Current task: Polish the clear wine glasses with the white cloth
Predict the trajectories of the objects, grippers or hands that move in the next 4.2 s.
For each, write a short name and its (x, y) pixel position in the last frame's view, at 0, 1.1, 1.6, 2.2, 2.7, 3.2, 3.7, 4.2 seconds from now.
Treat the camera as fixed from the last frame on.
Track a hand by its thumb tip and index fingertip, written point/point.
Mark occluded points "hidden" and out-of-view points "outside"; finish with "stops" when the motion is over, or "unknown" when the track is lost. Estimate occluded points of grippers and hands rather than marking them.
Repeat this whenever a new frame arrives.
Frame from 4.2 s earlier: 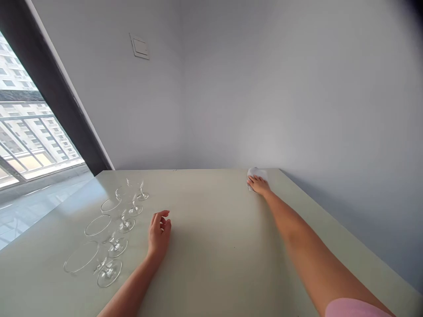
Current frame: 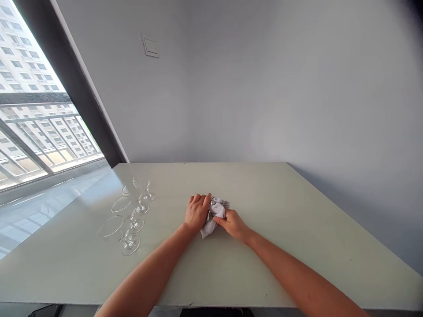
white cloth: (214, 216) (228, 223) (242, 184) (231, 202) (220, 211) (216, 223) (226, 197) (226, 198)
small clear wine glass: (213, 205) (218, 214) (208, 193) (227, 205) (219, 196) (211, 201) (209, 197) (208, 195)
left hand: (207, 204)/(211, 196) (218, 213)/(213, 226) (207, 197)/(209, 206) (223, 214)/(222, 205) (211, 207)/(215, 195) (215, 203)/(214, 192) (215, 201)/(206, 192) (212, 199)/(203, 190)
right hand: (215, 217)/(216, 221) (230, 225)/(223, 220) (242, 190)/(239, 185) (237, 190)/(233, 197) (222, 203)/(216, 206) (218, 214)/(215, 217) (227, 209)/(220, 199) (228, 201)/(226, 199)

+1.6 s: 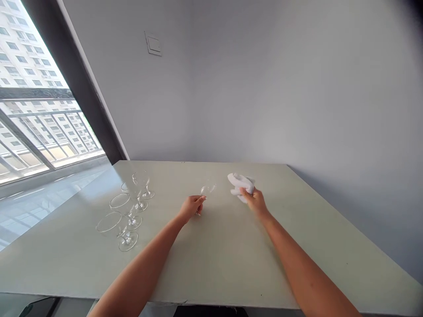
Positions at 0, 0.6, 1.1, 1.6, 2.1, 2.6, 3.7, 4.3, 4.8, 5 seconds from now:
white cloth: (241, 185) (229, 203) (218, 211) (213, 222) (224, 197) (224, 198) (220, 230) (218, 230) (218, 229) (216, 227)
small clear wine glass: (206, 192) (224, 204) (216, 196) (208, 200) (206, 196) (205, 194) (221, 196) (275, 174) stops
left hand: (205, 197)/(207, 206) (220, 214)/(220, 205) (209, 207)/(213, 194) (213, 202)/(212, 192) (213, 201)/(204, 191) (210, 199)/(202, 189) (222, 217)/(214, 195) (223, 222)/(227, 213) (223, 217)/(225, 206) (203, 196)/(198, 185)
right hand: (240, 190)/(238, 186) (235, 191)/(231, 197) (220, 202)/(214, 206) (215, 213)/(212, 216) (225, 209)/(217, 199) (226, 201)/(224, 199) (222, 203)/(219, 202) (272, 179)/(271, 180) (270, 182)/(271, 182) (242, 195)/(241, 195)

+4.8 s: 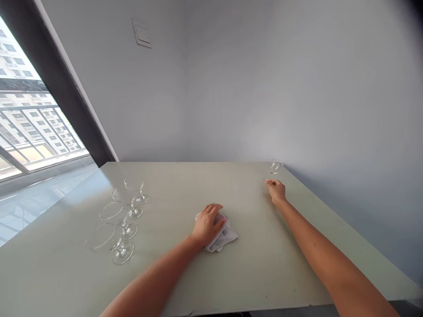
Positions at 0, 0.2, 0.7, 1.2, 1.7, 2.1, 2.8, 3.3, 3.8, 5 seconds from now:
white cloth: (220, 232) (217, 231) (214, 231) (210, 225) (217, 213) (220, 219) (229, 207) (213, 217) (213, 215) (223, 219)
clear wine glass: (136, 189) (136, 189) (136, 192) (150, 187) (179, 186) (189, 189) (191, 188) (202, 196) (211, 202) (213, 211)
left hand: (224, 220)/(226, 208) (203, 199)/(197, 188) (154, 191)/(137, 194) (158, 185)/(150, 186) (186, 189)/(183, 190) (194, 194)/(190, 192) (191, 192)/(189, 192) (199, 197)/(198, 192) (207, 203)/(208, 201) (212, 210)/(211, 217)
right hand: (266, 181)/(267, 181) (241, 195)/(239, 195) (223, 216)/(220, 219) (197, 252)/(207, 239) (219, 211)/(218, 210) (223, 209)/(224, 207) (236, 190)/(234, 192) (218, 210)/(210, 200) (216, 211)/(211, 203) (225, 222)/(219, 214)

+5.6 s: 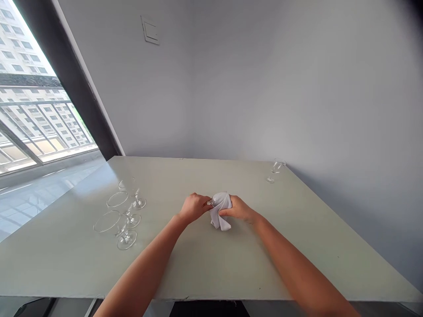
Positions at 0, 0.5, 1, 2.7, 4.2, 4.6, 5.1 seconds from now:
white cloth: (221, 210) (235, 211) (221, 194) (220, 219) (228, 212) (228, 218) (228, 220)
clear wine glass: (214, 203) (222, 210) (215, 200) (221, 193) (211, 195) (210, 193) (204, 191)
left hand: (210, 205)/(205, 209) (217, 209)/(214, 220) (207, 202)/(206, 209) unknown
right hand: (221, 214)/(217, 204) (240, 210)/(235, 208) (213, 214)/(208, 197) (218, 203)/(215, 206) (221, 207)/(216, 207) (221, 213)/(213, 212) (221, 199)/(212, 202)

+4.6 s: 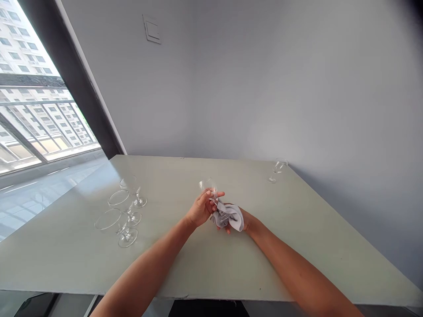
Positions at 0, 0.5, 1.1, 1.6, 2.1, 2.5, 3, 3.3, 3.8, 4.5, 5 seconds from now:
white cloth: (229, 217) (228, 219) (220, 226) (224, 234) (227, 235) (227, 234) (219, 219) (229, 201) (232, 203) (233, 203) (221, 210)
clear wine glass: (210, 191) (205, 189) (197, 184) (242, 183) (264, 173) stops
clear wine glass: (133, 191) (133, 191) (133, 191) (133, 191) (133, 191) (133, 191) (133, 191) (133, 191) (134, 195) (185, 179) (207, 194)
left hand: (211, 191)/(215, 191) (213, 193)/(206, 186) (207, 190)/(196, 181) (226, 215)/(224, 200) (226, 215)/(225, 204) (227, 216)/(224, 203) (209, 194)/(209, 192) (189, 189)/(185, 186) (151, 192)/(141, 188) (189, 186)/(186, 183) (204, 200)/(205, 189)
right hand: (221, 211)/(213, 211) (222, 198)/(213, 201) (220, 200)/(219, 198) (234, 189)/(232, 191) (259, 178)/(258, 181) (261, 178)/(262, 179) (217, 214)/(224, 214) (231, 201)/(234, 198) (238, 193)/(239, 198) (240, 199)/(237, 192) (227, 216)/(217, 195)

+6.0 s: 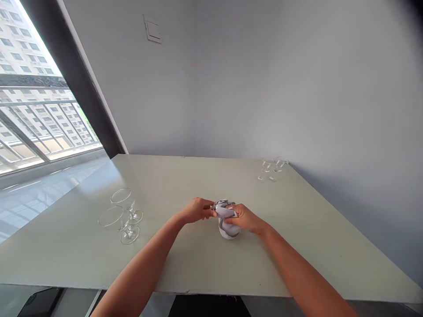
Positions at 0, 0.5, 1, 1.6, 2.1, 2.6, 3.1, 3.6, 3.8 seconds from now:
white cloth: (227, 220) (224, 218) (239, 192) (230, 203) (225, 204) (222, 224) (215, 212) (210, 227) (210, 227)
clear wine glass: (219, 207) (216, 206) (214, 199) (225, 211) (223, 195) (214, 199) (203, 197) (185, 185) (206, 200)
left hand: (217, 214)/(214, 214) (215, 210)/(212, 206) (212, 202)/(207, 209) (220, 214)/(220, 209) (216, 204)/(216, 189) (219, 202)/(218, 192) (213, 198)/(209, 200) (196, 187)/(181, 178) (214, 202)/(198, 187)
right hand: (225, 220)/(223, 217) (222, 219)/(217, 212) (243, 197)/(235, 194) (230, 200)/(225, 204) (227, 200)/(219, 194) (223, 207)/(219, 214) (212, 225)/(211, 218) (213, 220)/(206, 211) (212, 206)/(211, 201)

